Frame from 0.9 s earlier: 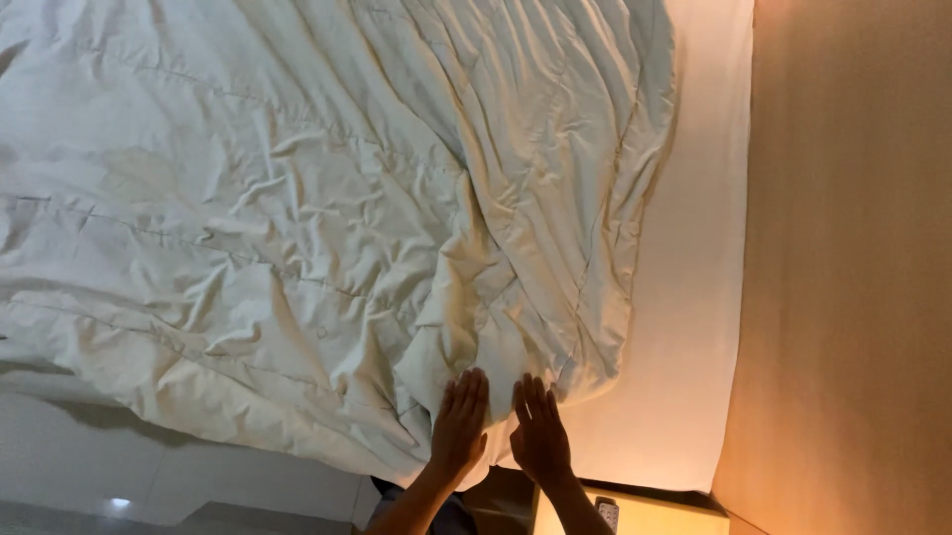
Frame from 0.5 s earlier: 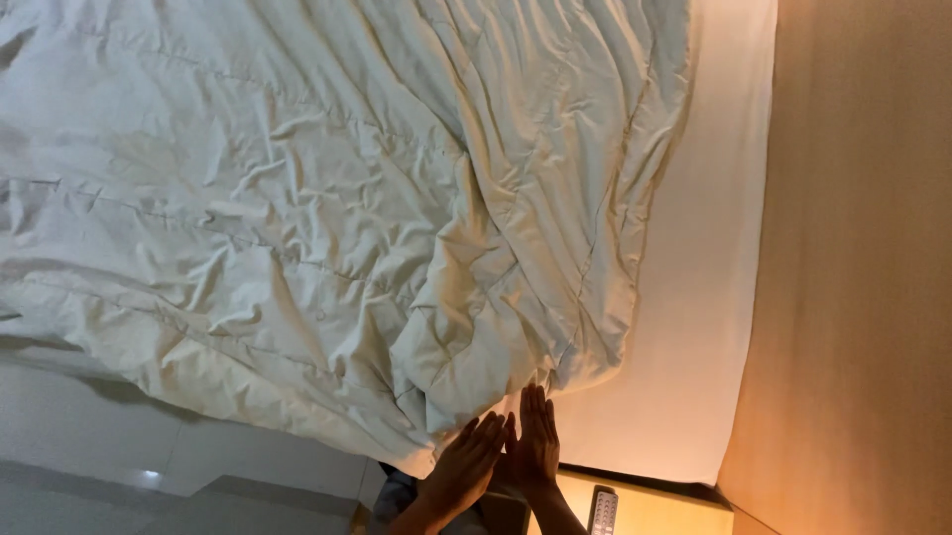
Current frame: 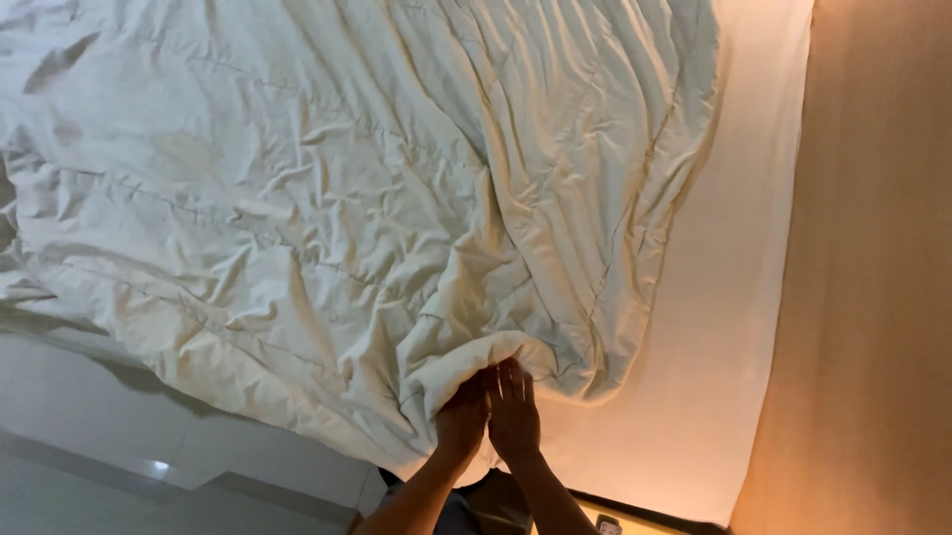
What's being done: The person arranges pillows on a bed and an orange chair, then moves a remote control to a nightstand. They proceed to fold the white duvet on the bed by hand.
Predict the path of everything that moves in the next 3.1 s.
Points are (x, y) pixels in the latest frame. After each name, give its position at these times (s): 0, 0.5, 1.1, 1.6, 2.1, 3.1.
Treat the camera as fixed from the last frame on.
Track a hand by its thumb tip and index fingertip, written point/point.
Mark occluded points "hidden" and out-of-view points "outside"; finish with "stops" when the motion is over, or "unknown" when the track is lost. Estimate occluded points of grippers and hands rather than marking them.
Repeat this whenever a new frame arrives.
white duvet: (369, 169) (381, 143) (372, 159) (353, 151) (357, 144) (373, 143)
left hand: (482, 402)/(479, 370) (513, 390)/(490, 355) (517, 466)/(510, 447) unknown
right hand: (492, 405)/(493, 367) (510, 387)/(499, 360) (512, 415)/(499, 395) (560, 467)/(565, 452) (576, 479)/(562, 453) (510, 327)/(524, 295)

